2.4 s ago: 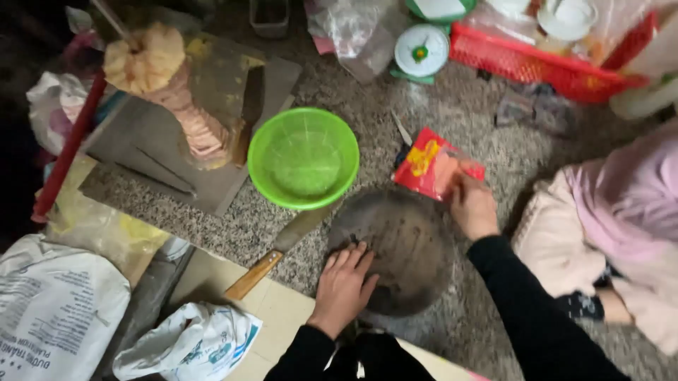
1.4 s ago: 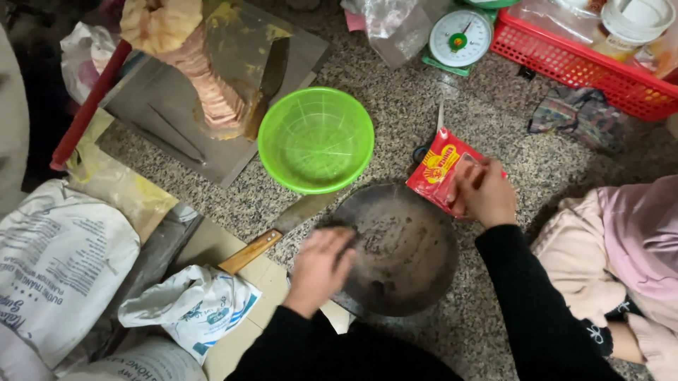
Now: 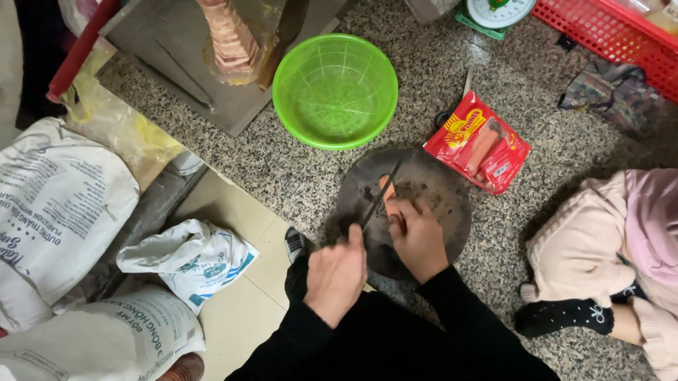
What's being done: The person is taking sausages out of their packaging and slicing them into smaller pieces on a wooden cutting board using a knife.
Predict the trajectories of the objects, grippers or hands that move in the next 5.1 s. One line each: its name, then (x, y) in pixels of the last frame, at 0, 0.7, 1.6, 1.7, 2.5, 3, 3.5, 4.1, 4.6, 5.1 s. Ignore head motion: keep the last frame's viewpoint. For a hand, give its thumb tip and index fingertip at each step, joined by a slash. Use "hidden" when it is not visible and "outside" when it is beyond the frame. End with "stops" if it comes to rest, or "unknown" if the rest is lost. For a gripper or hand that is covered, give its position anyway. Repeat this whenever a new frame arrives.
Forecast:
wooden-handled knife: (373, 207) (382, 205) (384, 214) (385, 212) (389, 219) (390, 225) (345, 235) (387, 211) (389, 208) (390, 215)
left hand: (358, 248)/(349, 236) (354, 253)/(353, 240) (357, 256)/(356, 247) (357, 259)/(358, 245) (363, 265)/(361, 246) (363, 270)/(362, 259) (337, 262)/(329, 253) (360, 253)/(359, 241) (363, 248)/(361, 240) (361, 258)/(360, 247)
right hand: (396, 222)/(391, 206) (392, 218)/(394, 203) (394, 220)/(397, 212) (397, 221)/(396, 213) (398, 228)/(401, 222) (399, 233)/(402, 225) (394, 224)/(402, 216) stops

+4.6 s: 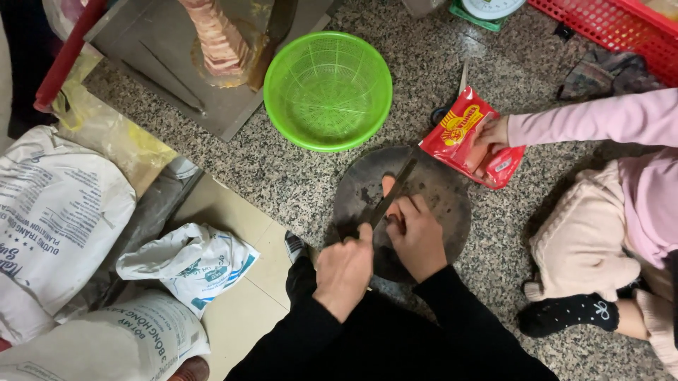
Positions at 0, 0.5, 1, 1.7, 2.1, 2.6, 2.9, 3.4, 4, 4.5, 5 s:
wooden-handled knife: (382, 205) (384, 212) (384, 223) (389, 226) (389, 227) (384, 225) (320, 226) (320, 214) (348, 209) (333, 216) (377, 208)
pink sausage: (392, 199) (390, 195) (388, 196) (390, 198) (390, 199) (388, 196) (376, 169) (301, 91) stops
pink sausage: hidden hidden hidden hidden hidden (531, 134) (531, 134) (531, 134) (441, 197) (389, 188) (386, 199)
left hand: (358, 246)/(356, 238) (357, 256)/(355, 245) (356, 265)/(354, 252) (356, 270)/(357, 257) (357, 270)/(357, 264) (356, 269)/(353, 254) (317, 259)/(310, 257) (312, 257)/(307, 256) (329, 254)/(323, 252) (321, 247)/(315, 240) (349, 259)/(350, 229)
right hand: (394, 223)/(394, 213) (394, 222)/(395, 214) (394, 227)/(398, 220) (397, 234)/(402, 227) (396, 235)/(400, 228) (394, 230)/(398, 223) (382, 187)/(390, 174) (386, 201)/(389, 190) (425, 210)/(443, 201) (390, 210)/(399, 200) (389, 214)/(390, 195)

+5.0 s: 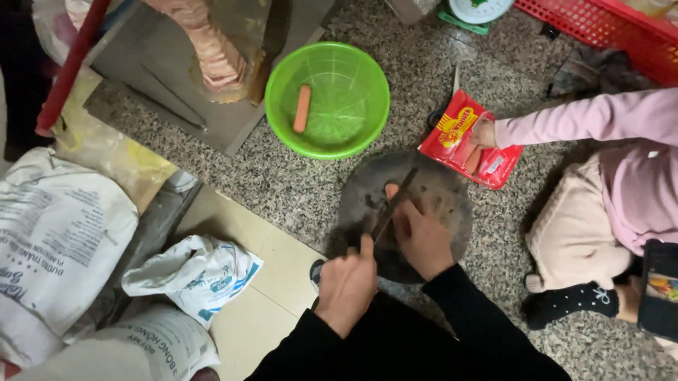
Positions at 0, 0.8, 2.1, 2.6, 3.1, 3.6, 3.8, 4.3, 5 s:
wooden-handled knife: (386, 215) (390, 213) (398, 233) (397, 234) (341, 237) (387, 214) (387, 218) (388, 225) (392, 226)
left hand: (361, 266)/(360, 236) (373, 262)/(366, 239) (375, 277)/(370, 266) (376, 278)/(371, 253) (339, 269)/(330, 263) (375, 265)/(366, 240) (374, 265)/(364, 240) (375, 275)/(365, 249) (373, 269)/(368, 257)
right hand: (397, 220)/(397, 201) (399, 226)/(405, 223) (407, 235)/(412, 228) (408, 236)/(409, 229) (396, 221)/(409, 215) (397, 218)/(402, 210) (398, 219)/(403, 217) (399, 219)/(406, 219) (404, 229)/(404, 219)

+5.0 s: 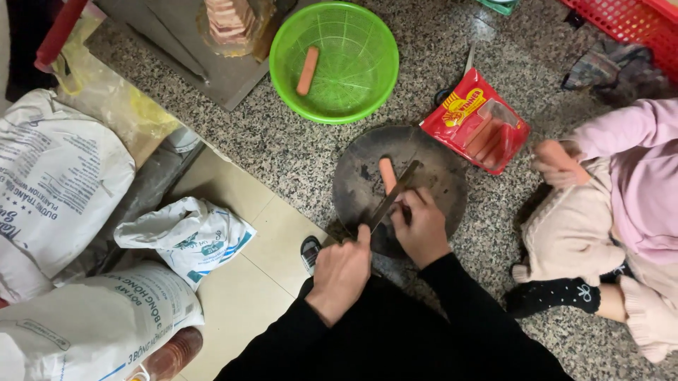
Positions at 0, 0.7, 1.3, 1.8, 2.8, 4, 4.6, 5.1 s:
wooden-handled knife: (385, 206) (386, 212) (345, 215) (329, 207) (351, 201) (377, 196) (381, 210) (387, 212)
pink sausage: (390, 182) (388, 184) (386, 174) (327, 73) stops
pink sausage: (563, 162) (563, 162) (563, 162) (563, 162) (395, 179) (385, 181) stops
left hand: (360, 247)/(357, 235) (359, 255)/(358, 233) (339, 248)/(331, 235) (320, 243)/(313, 234) (338, 236)/(332, 226) (359, 245)/(355, 219) (351, 253)/(352, 224) (357, 257)/(357, 229)
right hand: (396, 210)/(397, 201) (398, 216)/(400, 209) (389, 186)/(397, 179) (385, 167)/(385, 155) (393, 195)/(400, 178) (390, 199)/(394, 198) (396, 207)/(399, 201) (400, 214)/(407, 209)

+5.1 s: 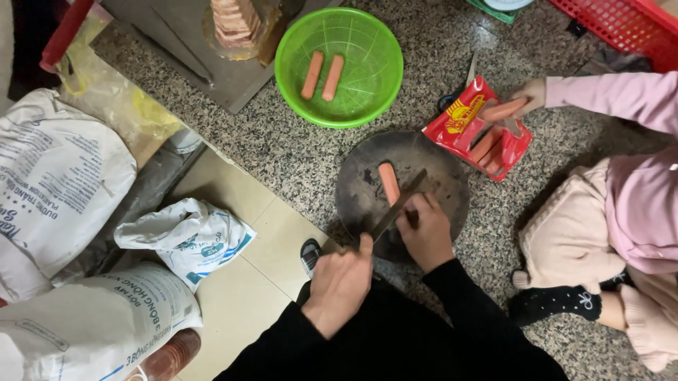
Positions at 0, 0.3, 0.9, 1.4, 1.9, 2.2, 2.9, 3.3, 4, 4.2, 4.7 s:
wooden-handled knife: (389, 215) (391, 215) (342, 214) (348, 208) (372, 194) (375, 190) (379, 192) (381, 190) (386, 199) (383, 208) (383, 202)
pink sausage: (392, 187) (393, 187) (392, 185) (380, 183) (382, 179) stops
left hand: (358, 260)/(359, 231) (359, 258)/(359, 234) (334, 247)/(325, 236) (340, 240)/(336, 224) (355, 240)/(348, 213) (357, 235)/(352, 210) (362, 237)/(356, 211) (366, 235)/(359, 208) (364, 244)/(361, 219) (361, 253)/(359, 227) (360, 249)/(353, 222)
right hand: (402, 217)/(408, 212) (403, 219)/(407, 212) (391, 207)/(400, 207) (388, 196)/(386, 184) (385, 199)/(387, 198) (385, 199)/(387, 196) (386, 205)/(391, 205) (388, 206)/(389, 201) (390, 211)/(395, 206) (390, 211)/(395, 208) (389, 206)/(396, 203)

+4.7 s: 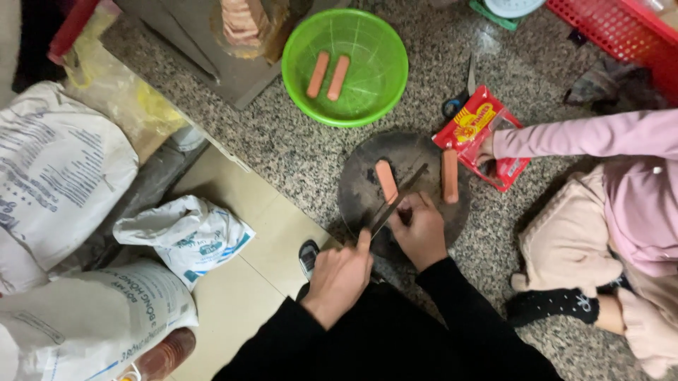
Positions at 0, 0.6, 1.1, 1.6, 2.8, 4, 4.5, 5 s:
wooden-handled knife: (389, 210) (327, 203) (336, 211) (353, 210) (375, 208) (385, 216) (383, 220) (343, 215)
pink sausage: (389, 184) (369, 99) stops
pink sausage: (450, 176) (437, 180) (429, 183) (383, 189) (383, 191) (386, 193) (389, 190) (400, 194)
left hand: (364, 256)/(359, 229) (318, 249)/(310, 242) (327, 248)/(320, 242) (341, 240)/(335, 233) (352, 252)/(351, 228) (357, 258)/(354, 240) (355, 262)/(353, 240) (331, 251)/(324, 239)
right hand: (394, 214)/(401, 211) (398, 142)/(403, 132) (425, 191)/(440, 178) (389, 208)/(386, 188) (385, 211)/(389, 208) (393, 223)/(397, 219) (394, 225)/(395, 218) (393, 220)/(403, 213)

